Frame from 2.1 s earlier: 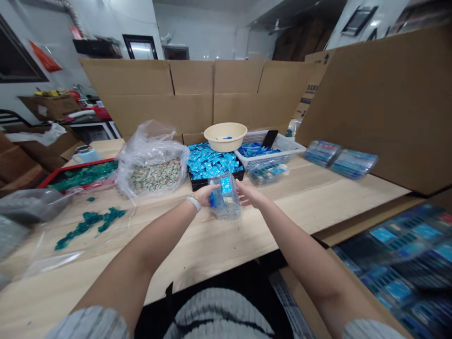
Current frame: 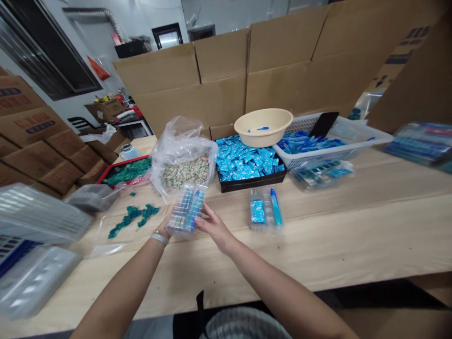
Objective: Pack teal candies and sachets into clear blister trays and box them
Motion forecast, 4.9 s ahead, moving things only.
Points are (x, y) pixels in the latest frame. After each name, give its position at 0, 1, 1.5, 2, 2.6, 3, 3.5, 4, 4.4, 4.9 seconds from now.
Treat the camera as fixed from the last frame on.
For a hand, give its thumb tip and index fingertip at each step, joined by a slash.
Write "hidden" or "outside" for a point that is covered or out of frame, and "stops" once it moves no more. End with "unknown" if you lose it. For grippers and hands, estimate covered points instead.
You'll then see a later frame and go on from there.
clear blister tray with blue pen and sachet: (187, 210) (218, 214) (211, 225) (206, 225) (218, 211) stops
clear blister tray with blue pen and sachet: (266, 209) (263, 208) (265, 206) (265, 206) (268, 207) (272, 205) (270, 201) (270, 199) (270, 199) (267, 201)
left hand: (183, 203)/(195, 206) (205, 207)/(217, 215) (202, 213)/(209, 220) (199, 212)/(207, 223) (225, 200)/(217, 195) (261, 190)/(256, 191) (256, 192)/(256, 192) (253, 189)/(254, 189) (253, 185)/(256, 185) (251, 186)/(251, 186)
right hand: (198, 217)/(199, 202) (248, 198)/(247, 196) (226, 204)/(224, 201) (216, 208)/(215, 205) (274, 199)/(271, 191) (276, 198)/(273, 191) (275, 198)/(273, 189) (276, 196)/(274, 186) (263, 182)/(260, 184) (266, 180)/(263, 183)

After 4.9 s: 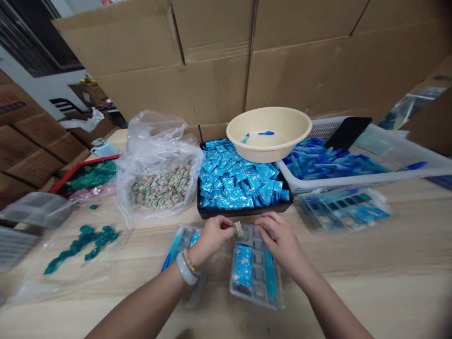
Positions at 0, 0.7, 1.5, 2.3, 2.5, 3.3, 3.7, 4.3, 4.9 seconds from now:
clear blister tray with blue pen and sachet: (183, 256) (183, 256) (183, 256) (183, 256) (183, 256) (183, 256) (183, 256) (183, 256) (148, 299)
clear blister tray with blue pen and sachet: (255, 268) (252, 269) (249, 268) (252, 272) (252, 272) (248, 266) (248, 266) (248, 266) (235, 288)
small beige and green wrapped candy: (239, 228) (227, 223) (240, 230) hidden hidden (180, 196) (237, 222) (302, 260) (302, 260)
left hand: (236, 230)/(235, 230) (224, 227)/(223, 226) (238, 234)/(238, 233) (234, 237)/(240, 235) (231, 236)/(236, 239) (177, 197)/(181, 200) (215, 226)/(220, 216) (180, 207)/(180, 209) (98, 313)/(121, 274)
right hand: (259, 226)/(255, 227) (249, 233)/(239, 237) (252, 228)/(241, 224) (242, 235)/(240, 236) (241, 239)/(239, 241) (180, 196)/(181, 195) (225, 217)/(230, 222) (235, 217)/(240, 216) (202, 246)/(207, 234)

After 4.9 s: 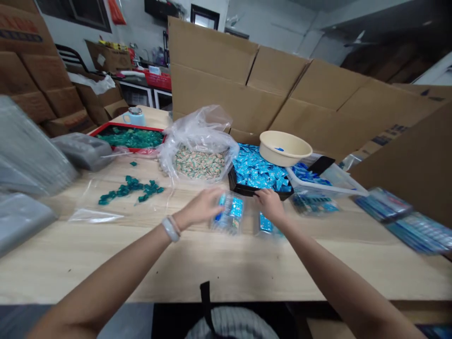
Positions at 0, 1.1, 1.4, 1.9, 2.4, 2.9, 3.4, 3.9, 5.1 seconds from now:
clear blister tray with blue pen and sachet: (228, 214) (237, 212) (236, 215) (236, 214) (238, 212) (237, 212) (240, 213) stops
clear blister tray with blue pen and sachet: (270, 222) (316, 237) (316, 237) (316, 237) (316, 237) (316, 237) (316, 237) (316, 237) hidden
small beige and green wrapped candy: (234, 225) (250, 226) (248, 224) (250, 222) (253, 219) (253, 216) (257, 209) stops
left hand: (221, 204)/(226, 191) (241, 235)/(249, 227) (240, 232)/(249, 226) (240, 231)/(249, 225) (242, 231)/(252, 221) (242, 231)/(249, 218) (251, 230)/(251, 207) (238, 228)/(234, 204) (200, 202)/(197, 196)
right hand: (253, 197)/(251, 193) (255, 228)/(252, 227) (254, 227)/(250, 225) (254, 226)/(250, 223) (255, 225)/(253, 222) (253, 224)/(253, 224) (260, 224)/(263, 217) (258, 219)/(258, 207) unknown

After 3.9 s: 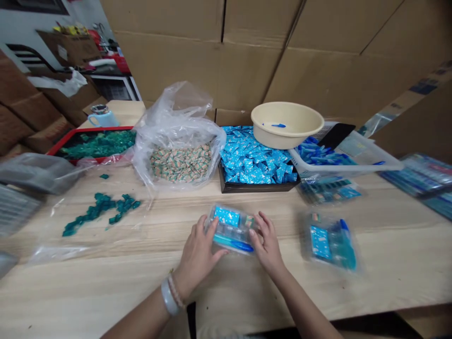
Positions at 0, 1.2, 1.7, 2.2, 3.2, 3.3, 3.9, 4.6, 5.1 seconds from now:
clear blister tray with blue pen and sachet: (232, 229) (218, 238) stops
left hand: (225, 249)/(218, 218) (162, 232)/(163, 218) outside outside outside outside outside outside outside

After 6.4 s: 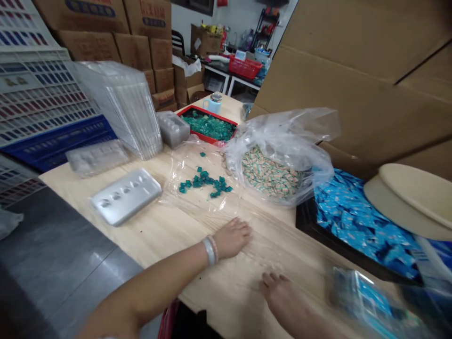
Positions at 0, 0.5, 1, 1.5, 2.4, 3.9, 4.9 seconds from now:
clear plastic bag with teal candies: (206, 183) (203, 182) (203, 171) (197, 170) stops
empty clear blister tray: (272, 273) (256, 237) (256, 237) (256, 237) hidden hidden (263, 250)
empty clear blister tray: (237, 229) (211, 221) (207, 211) hidden hidden hidden (194, 241)
empty clear blister tray: hidden hidden hidden hidden (140, 189) (224, 251) (224, 251)
left hand: (245, 242)/(252, 240) (199, 212)/(202, 206) (203, 203)/(202, 201) (166, 195)/(167, 185) (125, 210)/(123, 209) (120, 209)/(118, 208) (206, 268)/(206, 236)
right hand: (271, 296)/(264, 299) (225, 168)/(227, 154) (225, 114)/(227, 118) (218, 129)/(221, 126) (138, 197)/(139, 200) (150, 208)/(151, 209) (251, 252)/(253, 235)

